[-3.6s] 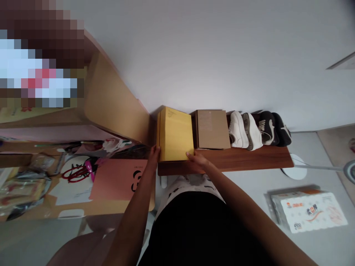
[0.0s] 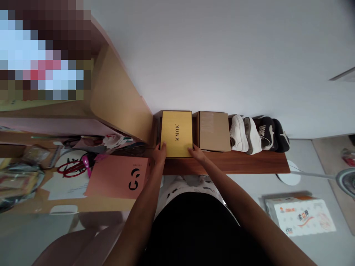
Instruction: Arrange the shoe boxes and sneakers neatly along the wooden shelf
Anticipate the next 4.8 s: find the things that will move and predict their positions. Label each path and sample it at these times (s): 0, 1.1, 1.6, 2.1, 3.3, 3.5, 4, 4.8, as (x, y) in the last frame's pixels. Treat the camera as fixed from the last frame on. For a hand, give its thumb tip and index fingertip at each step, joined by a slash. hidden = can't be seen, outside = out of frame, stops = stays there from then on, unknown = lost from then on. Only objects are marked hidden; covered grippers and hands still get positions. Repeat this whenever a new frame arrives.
brown cardboard shoe box: (214, 132) (213, 130) (211, 130) (220, 129) (214, 130) (213, 131) (218, 131) (220, 131)
left hand: (164, 144)/(162, 143) (202, 138)/(194, 134) (202, 135)/(199, 136) (204, 138)/(200, 136) (215, 143)/(204, 135) (215, 143)/(204, 136) unknown
right hand: (186, 147)/(186, 145) (224, 139)/(226, 134) (219, 138)/(221, 136) (227, 138)/(226, 138) (222, 144)/(217, 137) (221, 144)/(216, 139) (227, 144)/(221, 137) (241, 144)/(237, 137)

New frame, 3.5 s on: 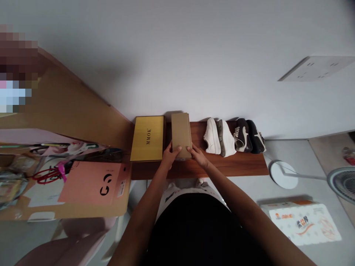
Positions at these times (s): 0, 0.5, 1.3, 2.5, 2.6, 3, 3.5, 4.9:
brown cardboard shoe box: (181, 135) (186, 136) (191, 136) (184, 136) stops
right hand: (188, 148)/(187, 143) (192, 148)/(192, 141) (208, 147)/(209, 140) (198, 144)/(196, 142) (198, 143)/(195, 142) unknown

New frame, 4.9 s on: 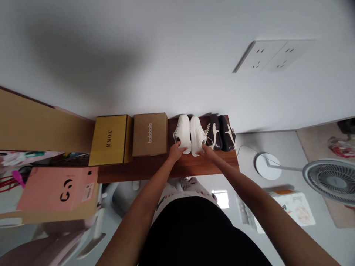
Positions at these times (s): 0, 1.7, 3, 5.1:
left hand: (187, 149)/(183, 148) (185, 148)/(185, 147) (215, 151)/(212, 148) (192, 155)/(192, 159)
right hand: (196, 152)/(198, 150) (191, 148)/(190, 148) (226, 150)/(231, 150) (204, 157)/(204, 154)

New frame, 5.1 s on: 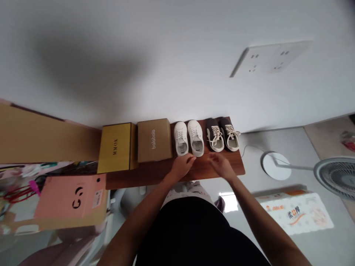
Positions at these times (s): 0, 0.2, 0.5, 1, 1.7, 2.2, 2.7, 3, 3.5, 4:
yellow shoe box: (116, 147) (116, 147) (117, 148) (109, 150) (120, 147) stops
left hand: (195, 159)/(195, 164) (141, 172)/(145, 176) (111, 168)/(112, 169) (115, 177)/(110, 175) (133, 188)/(136, 180) (187, 154)/(188, 153) (185, 156)/(179, 149) (218, 155)/(221, 148) (219, 145)/(218, 145) (185, 171)/(186, 171)
right hand: (207, 160)/(207, 157) (171, 177)/(173, 177) (160, 156)/(161, 158) (147, 167)/(157, 159) (163, 174)/(165, 164) (195, 151)/(196, 150) (202, 148)/(203, 152) (225, 150)/(227, 145) unknown

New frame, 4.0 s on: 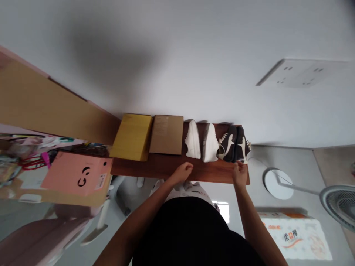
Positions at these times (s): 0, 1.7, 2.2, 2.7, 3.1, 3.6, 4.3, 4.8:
yellow shoe box: (132, 137) (133, 137) (127, 137) (121, 137) (114, 136) (120, 137) (130, 136) (123, 137)
left hand: (191, 170)/(192, 169) (121, 143)/(127, 144) unknown

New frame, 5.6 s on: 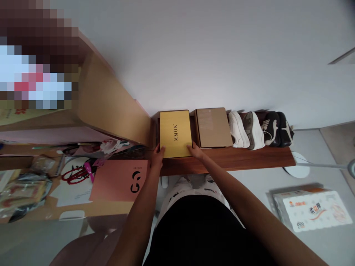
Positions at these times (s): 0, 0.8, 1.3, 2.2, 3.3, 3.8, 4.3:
left hand: (165, 146)/(161, 143) (202, 140)/(195, 135) (202, 138)/(200, 136) (212, 144)/(201, 136) (204, 144)/(199, 142) (207, 145)/(205, 145) unknown

